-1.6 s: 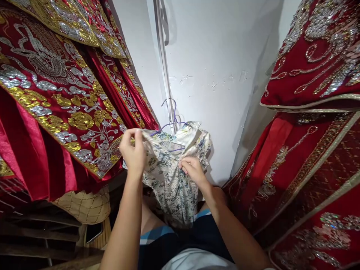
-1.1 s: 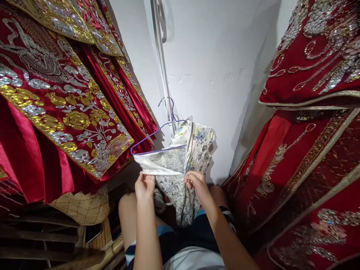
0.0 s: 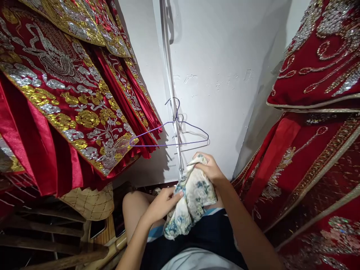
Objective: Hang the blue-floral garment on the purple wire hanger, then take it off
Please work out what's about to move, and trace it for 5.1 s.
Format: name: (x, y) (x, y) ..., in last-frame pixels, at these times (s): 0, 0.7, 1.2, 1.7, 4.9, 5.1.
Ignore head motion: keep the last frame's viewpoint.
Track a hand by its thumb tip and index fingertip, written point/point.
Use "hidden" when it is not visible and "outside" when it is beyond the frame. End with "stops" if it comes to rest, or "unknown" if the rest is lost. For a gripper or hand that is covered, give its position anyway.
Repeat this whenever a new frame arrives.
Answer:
blue-floral white garment: (191, 197) (179, 187) (181, 184) (181, 177) (170, 174) (169, 173)
purple wire hanger: (174, 130) (174, 130) (187, 129) (182, 127) (173, 129) (173, 129)
left hand: (182, 192)/(180, 201) (150, 185)/(148, 188) (155, 150)/(156, 154) (150, 141)/(152, 144) unknown
right hand: (193, 167)/(194, 162) (198, 146)/(203, 152) (197, 150)/(206, 156) (217, 143)/(226, 128) (194, 177)/(194, 183) (186, 177)/(188, 185)

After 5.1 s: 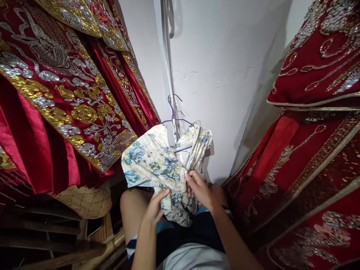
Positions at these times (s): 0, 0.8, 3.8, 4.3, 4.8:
blue-floral white garment: (169, 171) (175, 166) (191, 195) (193, 214) (187, 193)
left hand: (168, 190)/(171, 183) (184, 191)/(183, 185) (202, 190)/(210, 192) unknown
right hand: (186, 175)/(188, 183) (183, 188)/(182, 194) unknown

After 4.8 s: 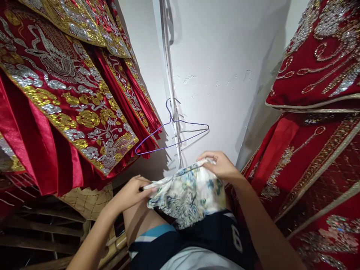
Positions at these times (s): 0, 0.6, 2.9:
blue-floral white garment: (187, 195) (174, 180) (185, 172)
right hand: (201, 168)/(198, 165) (193, 150)/(191, 150) (219, 139)/(213, 137)

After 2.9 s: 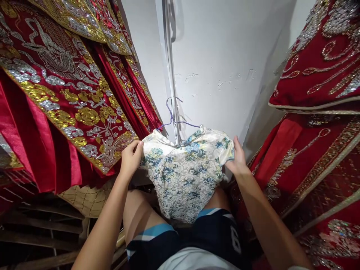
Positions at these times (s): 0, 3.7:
blue-floral white garment: (184, 171) (171, 171)
left hand: (143, 142)/(145, 146) (160, 181)/(143, 179)
right hand: (220, 139)/(214, 137) (182, 176)/(186, 185)

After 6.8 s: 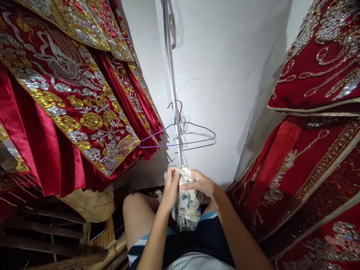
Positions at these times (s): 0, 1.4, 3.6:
blue-floral white garment: (187, 199) (180, 188) (185, 176)
left hand: (179, 172)/(182, 175) (150, 179)/(143, 183) (152, 136)/(153, 136)
right hand: (182, 186)/(181, 182) (196, 154)/(198, 157) (232, 134)/(221, 138)

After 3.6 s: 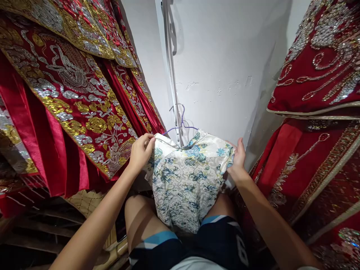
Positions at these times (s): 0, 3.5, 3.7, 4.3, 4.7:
blue-floral white garment: (186, 178) (175, 178) (175, 179) (176, 176) (176, 172)
left hand: (154, 139)/(155, 139) (177, 191)/(175, 179) (178, 193)/(175, 178) (163, 188)/(162, 186) (186, 199)/(185, 193)
right hand: (233, 137)/(222, 141) (186, 191)/(189, 203) (186, 191)/(189, 202) (186, 193)/(191, 204) (184, 194)/(186, 202)

